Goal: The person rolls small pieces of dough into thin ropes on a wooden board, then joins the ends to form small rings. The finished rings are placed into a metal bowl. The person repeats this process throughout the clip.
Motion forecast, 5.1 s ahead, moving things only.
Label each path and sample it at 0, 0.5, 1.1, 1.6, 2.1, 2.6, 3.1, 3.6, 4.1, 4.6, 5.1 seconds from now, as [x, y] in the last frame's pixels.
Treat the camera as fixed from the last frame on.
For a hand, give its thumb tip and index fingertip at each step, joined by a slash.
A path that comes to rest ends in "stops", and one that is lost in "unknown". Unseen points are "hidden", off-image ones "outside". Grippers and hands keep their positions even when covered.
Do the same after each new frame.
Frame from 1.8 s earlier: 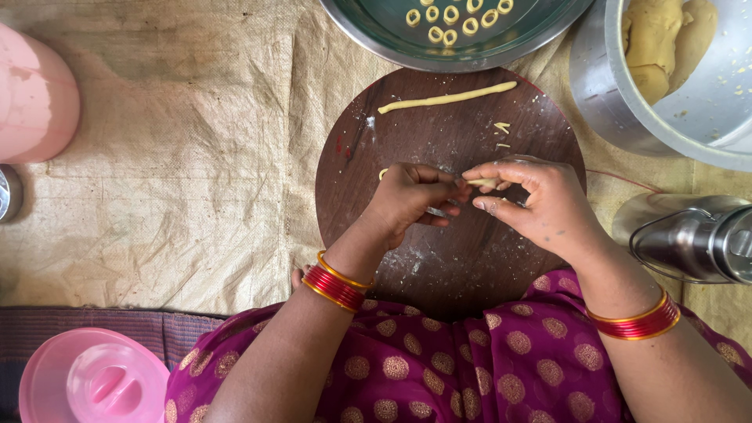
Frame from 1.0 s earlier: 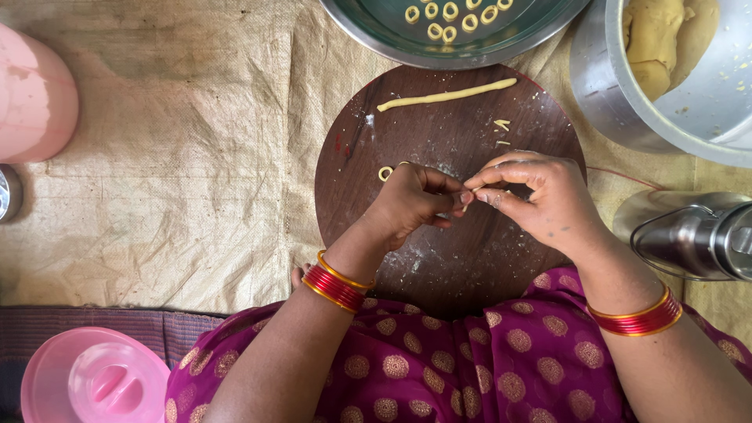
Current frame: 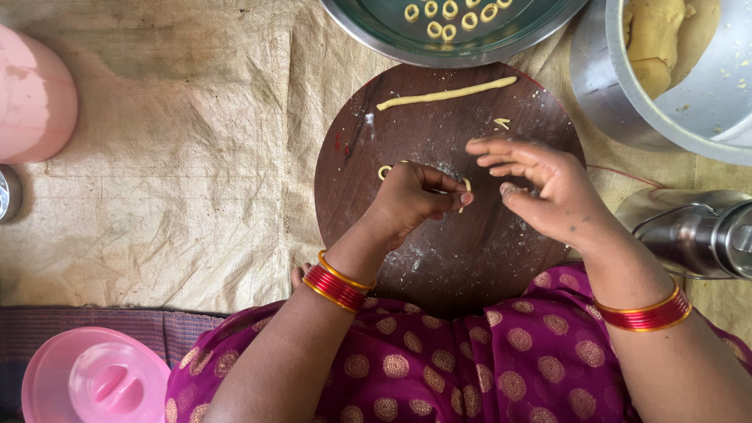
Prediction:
small dough strip shaped into a ring: [466, 192] [474, 190] [472, 189] [475, 187] [476, 176] [475, 166] [467, 160] [469, 167] [472, 171] [475, 170] [477, 177]
left hand: [465, 203]/[464, 195] [469, 197]/[470, 195] [467, 197]/[471, 199] [466, 195]/[469, 197] [462, 189]/[467, 190] [460, 179]/[466, 174] [457, 165]/[466, 165] [461, 169]/[467, 169] [462, 172]/[468, 173] [463, 171]/[471, 173] [467, 185]/[471, 184]
right hand: [504, 190]/[480, 148] [485, 194]/[474, 181] [485, 187]/[476, 175] [489, 185]/[480, 171] [491, 177]/[484, 162] [483, 177]/[488, 163] [480, 179]/[483, 168] [475, 180]/[488, 150] [477, 176]/[480, 150] [481, 177]/[485, 144] [478, 188]/[487, 138]

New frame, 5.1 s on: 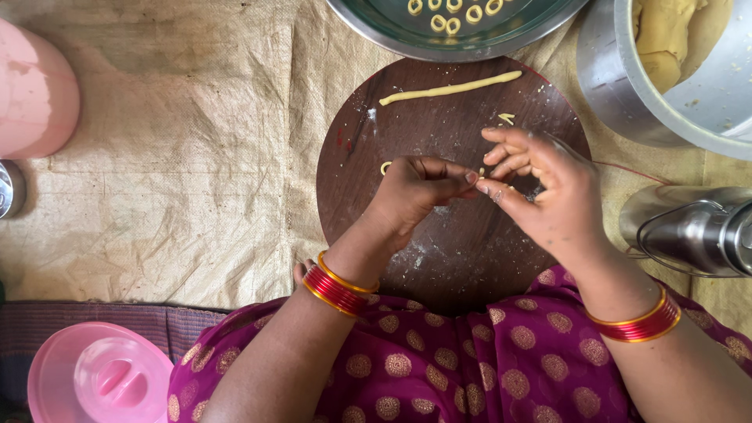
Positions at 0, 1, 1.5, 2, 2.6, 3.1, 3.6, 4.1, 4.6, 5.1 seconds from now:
small dough strip shaped into a ring: [481, 174] [482, 183] [478, 185] [479, 182] [494, 22] outside outside stops
small dough ring: [409, 160] [409, 160] [409, 160] [409, 160] [409, 160] [409, 160] [409, 160] [414, 157] outside outside
left hand: [471, 182]/[475, 180] [474, 188]/[474, 188] [467, 186]/[476, 185] [459, 163]/[469, 177] [359, 159]/[328, 137] [345, 170]/[319, 133] [341, 170]/[327, 141] [349, 168]/[332, 146] [347, 167]/[331, 140] [349, 182]/[344, 159]
right hand: [482, 185]/[491, 134] [494, 180]/[484, 169] [494, 186]/[486, 172] [496, 182]/[491, 169] [501, 16]/[501, 9] outside [422, 67]/[416, 64] [420, 155]/[415, 152] outside outside

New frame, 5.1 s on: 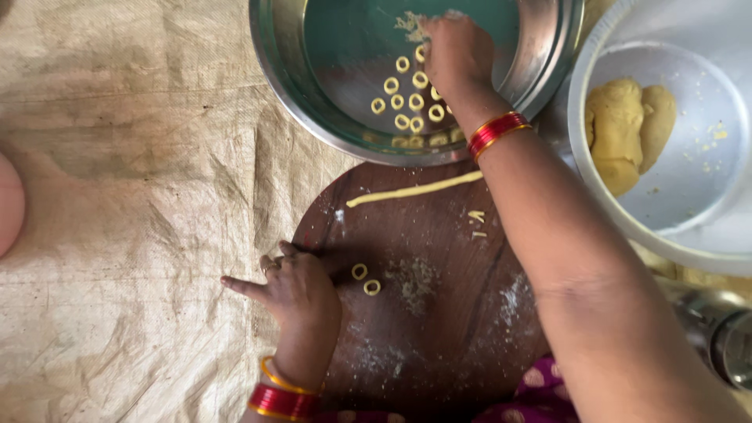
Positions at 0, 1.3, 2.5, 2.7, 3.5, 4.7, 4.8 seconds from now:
small dough ring: [360, 271] [356, 271] [450, 49] [459, 34] stops
small dough ring: [371, 287] [371, 287] [371, 287] [371, 287] [371, 277] [369, 84] [380, 69]
left hand: [307, 295]/[303, 266] [308, 267]/[297, 260] [302, 260]/[298, 266] [301, 262]/[298, 269] [303, 265]/[299, 268] [298, 258]/[297, 266] [299, 257]/[297, 265]
right hand: [429, 40]/[422, 22] [364, 262]/[349, 259] [466, 45]/[456, 43] [469, 49]/[460, 20] [382, 286]/[373, 281] [383, 78]/[367, 63] [384, 77]/[367, 54]

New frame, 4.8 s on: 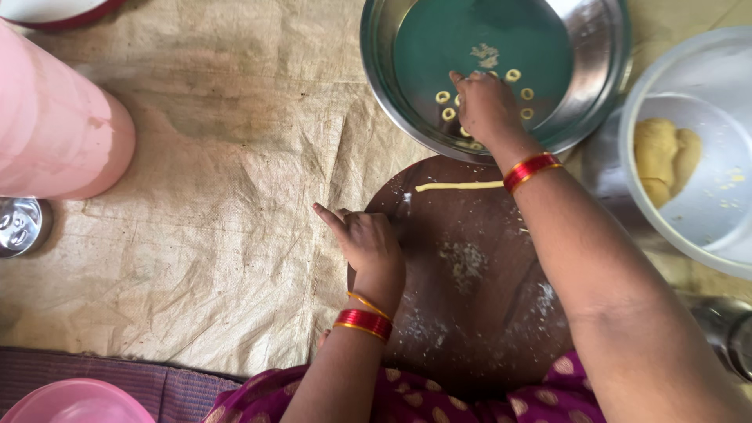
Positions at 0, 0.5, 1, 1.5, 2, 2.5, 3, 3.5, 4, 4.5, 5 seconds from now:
round wooden board: [469, 274] [469, 274] [469, 274] [469, 274] [469, 274] [469, 274] [469, 274] [486, 264] [484, 271] stops
small dough scraps: [539, 217] [539, 217] [539, 217] [539, 217] [539, 217] [539, 217] [539, 217] [539, 217] [537, 217] [640, 191] [746, 202]
left hand: [370, 234]/[366, 241] [381, 236]/[362, 214] outside/[627, 396] outside/[581, 400] [582, 408]/[552, 372] [542, 398]/[533, 372] [432, 248]/[410, 237] [388, 204]/[357, 222] [414, 233]/[365, 197] [411, 233]/[366, 209] [401, 232]/[368, 207]
right hand: [463, 92]/[451, 72] [673, 343]/[656, 313] [746, 400]/[743, 380] outside outside outside [595, 262]/[623, 268] [588, 255]/[611, 255] [544, 242]/[548, 200] [640, 205]/[638, 191] outside

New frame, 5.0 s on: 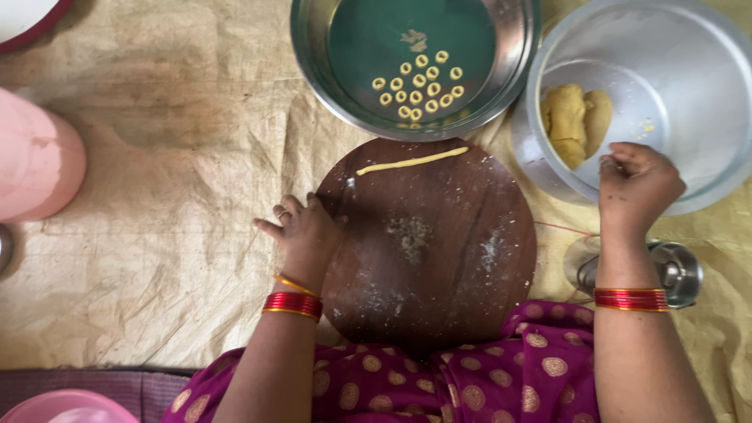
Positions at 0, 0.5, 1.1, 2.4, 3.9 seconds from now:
long dough rope: [412, 161] [411, 166] [417, 234] [420, 174] [420, 174]
left hand: [339, 220]/[310, 202] [320, 217]/[301, 193] [404, 249]/[411, 233] [404, 240]/[396, 204] [345, 233]/[335, 187]
right hand: [613, 158]/[612, 149] [417, 175]/[412, 157] [429, 240]/[420, 229] [424, 229]/[407, 212] [372, 189]/[395, 141]

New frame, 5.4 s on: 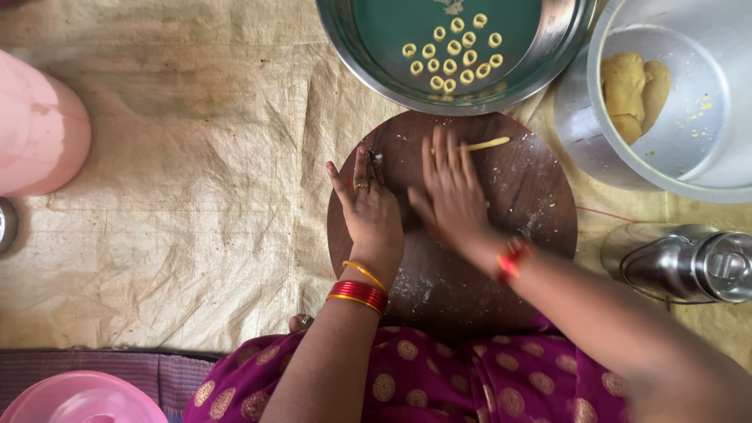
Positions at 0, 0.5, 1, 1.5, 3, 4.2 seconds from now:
short dough rope: hidden [452, 237] [458, 205] [449, 238] [451, 221] [460, 234]
left hand: [380, 199]/[372, 161] [376, 200]/[372, 156] [379, 191]/[370, 162] [377, 211]/[364, 196] [375, 201]/[374, 155] [385, 196]/[371, 154]
right hand: [412, 190]/[432, 139] [451, 223]/[473, 173] [401, 183]/[406, 133] [442, 220]/[456, 172] [429, 202]/[432, 147] [411, 198]/[423, 148]

